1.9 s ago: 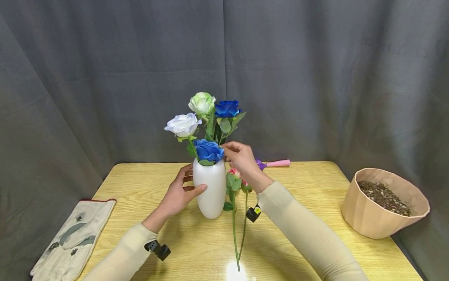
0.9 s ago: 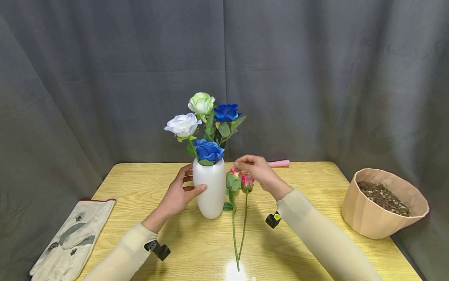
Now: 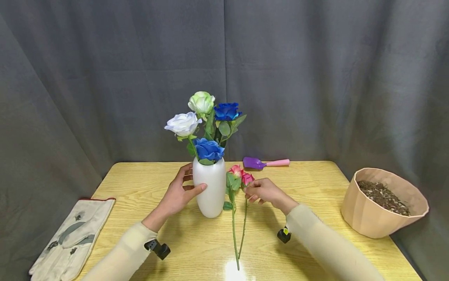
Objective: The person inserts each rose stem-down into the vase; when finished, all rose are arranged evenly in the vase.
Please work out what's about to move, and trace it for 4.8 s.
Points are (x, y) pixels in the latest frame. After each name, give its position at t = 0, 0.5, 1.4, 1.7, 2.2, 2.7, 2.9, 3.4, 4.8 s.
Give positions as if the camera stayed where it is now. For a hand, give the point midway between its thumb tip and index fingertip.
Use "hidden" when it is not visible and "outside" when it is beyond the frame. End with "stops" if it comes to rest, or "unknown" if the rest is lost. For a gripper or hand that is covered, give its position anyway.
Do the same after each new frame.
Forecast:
bright pink rose: (248, 180) (248, 180) (248, 181) (248, 181) (248, 178) (251, 162) (255, 157) (265, 138) (310, 113)
right hand: (245, 189) (248, 202) (246, 207) (246, 207) (248, 204) (251, 191) (251, 185) (253, 170) (267, 135)

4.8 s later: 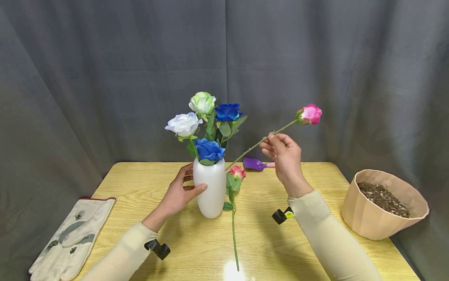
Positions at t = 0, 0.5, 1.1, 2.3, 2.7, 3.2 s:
bright pink rose: (311, 115) (315, 120) (285, 116) (259, 118) (250, 115) (248, 119)
right hand: (267, 136) (266, 134) (243, 142) (231, 144) stops

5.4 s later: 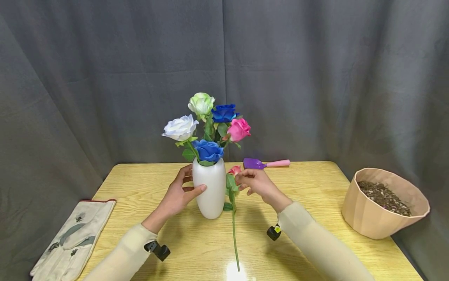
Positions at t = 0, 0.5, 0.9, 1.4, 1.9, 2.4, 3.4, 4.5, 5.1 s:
coral rose with leaves: (235, 172) (235, 172) (235, 172) (235, 172) (237, 173) (237, 174) (235, 165) (260, 137) (279, 123)
right hand: (237, 176) (236, 189) (236, 198) (235, 207) (234, 211) (233, 212) (240, 198) (248, 175) (258, 161)

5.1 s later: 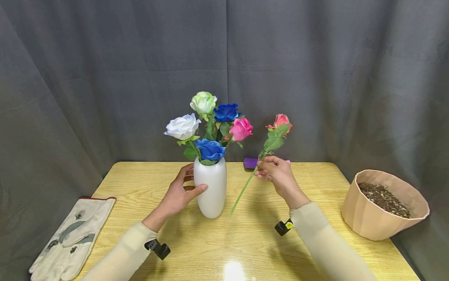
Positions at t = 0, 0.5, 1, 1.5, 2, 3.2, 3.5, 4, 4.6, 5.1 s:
coral rose with leaves: (281, 123) (300, 114) (318, 107) (330, 104) (326, 102) (293, 107) (278, 98) (279, 102) (265, 97) hidden
right hand: (259, 161) (266, 151) (271, 143) (274, 136) (264, 136) (239, 147) (233, 147) (231, 146) (229, 147) unknown

